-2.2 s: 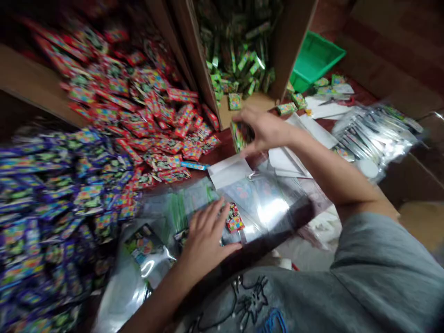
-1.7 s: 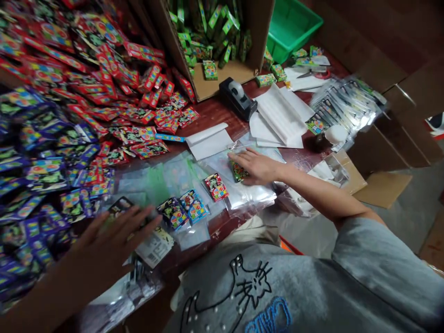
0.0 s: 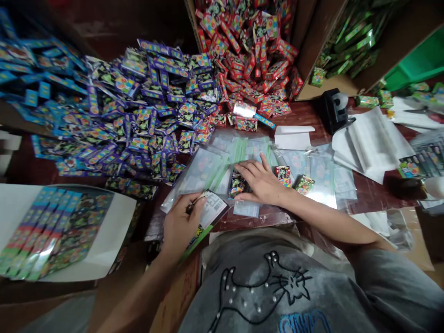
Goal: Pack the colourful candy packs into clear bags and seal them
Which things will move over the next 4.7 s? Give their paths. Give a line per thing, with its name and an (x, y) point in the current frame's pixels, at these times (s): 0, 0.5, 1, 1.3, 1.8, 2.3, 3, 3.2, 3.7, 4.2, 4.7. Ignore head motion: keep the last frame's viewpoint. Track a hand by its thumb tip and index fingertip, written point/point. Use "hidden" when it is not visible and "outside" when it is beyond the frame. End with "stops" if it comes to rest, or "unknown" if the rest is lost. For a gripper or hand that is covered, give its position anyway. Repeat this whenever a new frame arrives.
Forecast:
clear bag with black-green printed card: (206, 214) (205, 204) (223, 207) (224, 198) (234, 198) (244, 192) (243, 191) (245, 193) (248, 186) (251, 195) (263, 202)
purple candy pack: (238, 183) (237, 180) (247, 199) (241, 187) hidden hidden hidden hidden hidden hidden hidden
blue candy pack: (260, 178) (260, 178) (260, 178) (258, 177) (262, 193) (274, 190) hidden hidden hidden hidden hidden
red candy pack: (283, 176) (283, 176) (283, 176) hidden hidden hidden (284, 182) (281, 187) (270, 176) hidden hidden
green candy pack: (303, 185) (303, 185) (303, 185) (303, 185) (303, 185) hidden hidden hidden (298, 188) (281, 191) hidden
left hand: (202, 200)/(201, 198) (216, 222)/(197, 195) (221, 218)/(216, 192) (221, 210)/(216, 186) (231, 208)/(233, 182) (244, 201)/(246, 175) (241, 200)/(247, 174) (246, 203)/(251, 175) (250, 195)/(251, 169) (252, 206)/(254, 177) (264, 185)/(255, 168)
right hand: (233, 201)/(233, 167) (237, 194)/(229, 166) (251, 213)/(229, 183) (260, 196)/(262, 162) (268, 201)/(253, 179) (275, 200)/(265, 176) (288, 197)/(281, 170) (286, 203)/(274, 176) (299, 202)/(306, 171) (287, 203)/(275, 179) (283, 184)/(278, 170)

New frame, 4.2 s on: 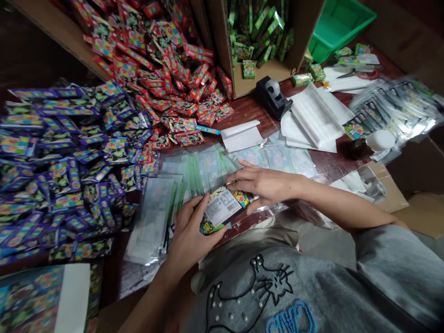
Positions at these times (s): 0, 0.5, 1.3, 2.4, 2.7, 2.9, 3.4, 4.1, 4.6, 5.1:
clear bag with black-green printed card: (219, 209) (234, 214) (232, 218) (217, 210) (217, 215) (217, 215) (217, 215) (217, 215) (217, 215) (224, 216)
folded white paper sheet: (241, 136) (241, 136) (241, 136) (236, 134) (243, 123) (235, 134) (228, 145) (238, 174) (286, 179) hidden
left hand: (218, 223)/(208, 195) (220, 199)/(210, 184) (204, 190)/(204, 195) (213, 154)/(215, 149) (239, 154)/(238, 124) (226, 145)/(227, 124) (218, 140)/(216, 144) (234, 164)/(229, 166) (248, 179)/(248, 158) (209, 194)/(207, 192)
right hand: (244, 210)/(226, 191) (235, 193)/(230, 179) (215, 189)/(221, 188) (241, 128)/(244, 126) (243, 115)/(248, 120) (237, 122)/(244, 126) (243, 132)/(253, 128) (223, 157)/(208, 124) (302, 159)/(318, 122) (350, 136)/(371, 116)

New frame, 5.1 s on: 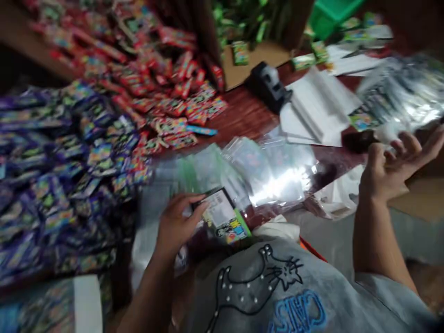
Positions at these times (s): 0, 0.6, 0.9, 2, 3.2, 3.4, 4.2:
clear bag with black-green printed card: (223, 218) (226, 231) (226, 232) (228, 226) (231, 227) (232, 231) (139, 276)
left hand: (205, 202)/(203, 199) (193, 217)/(200, 215) (195, 220)/(200, 218) (211, 226)/(205, 212) (208, 216)/(208, 215) (209, 216)/(210, 213) outside/(88, 296)
right hand: (357, 136)/(381, 111) (205, 211)/(182, 169) (210, 208)/(173, 202) (223, 211)/(222, 175) (226, 210)/(212, 195) (220, 220)/(220, 215) (56, 317)/(40, 299)

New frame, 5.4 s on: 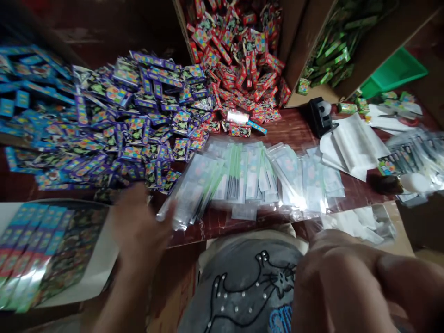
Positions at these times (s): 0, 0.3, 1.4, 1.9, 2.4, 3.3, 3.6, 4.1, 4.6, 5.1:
clear bag with black-green printed card: hidden (195, 184) (242, 181) (251, 189) stops
red candy pack: (238, 130) (238, 130) (238, 130) (241, 129) (271, 161) (283, 168) (285, 165) (290, 161) (295, 155) hidden
blue candy pack: (257, 127) (257, 127) (257, 127) (256, 127) (296, 169) (315, 161) (308, 158) (277, 164) (315, 144) (289, 159)
purple candy pack: hidden hidden hidden hidden hidden hidden hidden hidden (231, 130) (274, 159)

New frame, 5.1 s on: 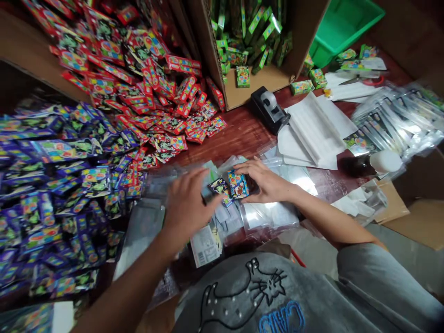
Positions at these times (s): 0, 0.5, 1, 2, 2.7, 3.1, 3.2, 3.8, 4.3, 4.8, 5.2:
clear bag with black-green printed card: (205, 242) (205, 242) (205, 242) (205, 242) (184, 239) (175, 241) (176, 231) (165, 247) (181, 253) (175, 235) (180, 226)
blue candy pack: (238, 184) (217, 185) (208, 189) hidden (200, 194) (208, 192) (218, 195) (226, 193) (226, 193) (233, 186) (230, 192)
purple candy pack: (220, 190) (202, 206) (197, 206) hidden (186, 202) (192, 192) (204, 195) (209, 195) (209, 195) (217, 188) (218, 193)
green candy pack: (243, 77) (243, 77) (243, 77) (241, 68) (253, 154) stops
left hand: (216, 192)/(210, 170) (207, 210)/(197, 188) (207, 207)/(196, 188) (228, 179)/(227, 161) (172, 257)/(195, 231) (188, 244)/(193, 219) (191, 240)/(180, 211) (185, 243)/(162, 219) (191, 249)/(180, 225) (167, 220)/(172, 221) (195, 233)/(176, 207)
right hand: (241, 205)/(234, 177) (216, 204)/(216, 170) (219, 199)/(219, 187) (230, 64)/(245, 72) (217, 209)/(196, 172) (206, 205)/(192, 178) (215, 206)/(203, 178) (187, 256)/(178, 220) (191, 236)/(193, 226) (233, 204)/(221, 173) (222, 209)/(210, 178)

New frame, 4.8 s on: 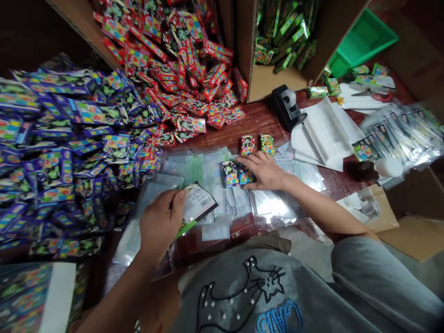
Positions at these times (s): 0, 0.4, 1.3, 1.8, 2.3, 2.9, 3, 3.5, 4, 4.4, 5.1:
clear bag with black-green printed card: (191, 207) (194, 203) (196, 209) (200, 208) (201, 207) (201, 204) (203, 202) (207, 204) (209, 203) (209, 199) (215, 196)
red candy pack: (248, 144) (248, 144) (248, 144) (248, 144) (248, 144) (248, 144) (248, 144) (235, 189) (234, 180) (232, 188) (230, 180)
blue candy pack: (245, 173) (243, 177) (229, 199) (228, 195) (223, 197) (227, 197) (221, 191) hidden hidden hidden hidden
purple candy pack: (230, 173) (231, 177) (218, 200) (215, 197) hidden hidden hidden hidden hidden hidden hidden
green candy pack: (267, 145) (267, 145) (267, 145) (267, 145) (267, 145) (267, 145) (267, 145) (267, 145) (267, 145) (267, 145) (246, 168)
left hand: (182, 195)/(183, 199) (203, 212)/(189, 185) (204, 219)/(193, 192) (206, 219)/(196, 192) (207, 212)/(193, 190) (210, 208)/(195, 181) (212, 207)/(197, 180) (218, 212)/(208, 183) (217, 210)/(209, 182) (218, 206)/(209, 179) (223, 203)/(215, 173)
right hand: (242, 190)/(235, 159) (233, 193)/(225, 162) (224, 213)/(210, 188) (229, 210)/(209, 180) (228, 207)/(212, 188) (223, 215)/(214, 189) (228, 203)/(218, 174) (245, 204)/(225, 186) (242, 195)/(221, 179) (237, 203)/(216, 183) (248, 184)/(236, 156)

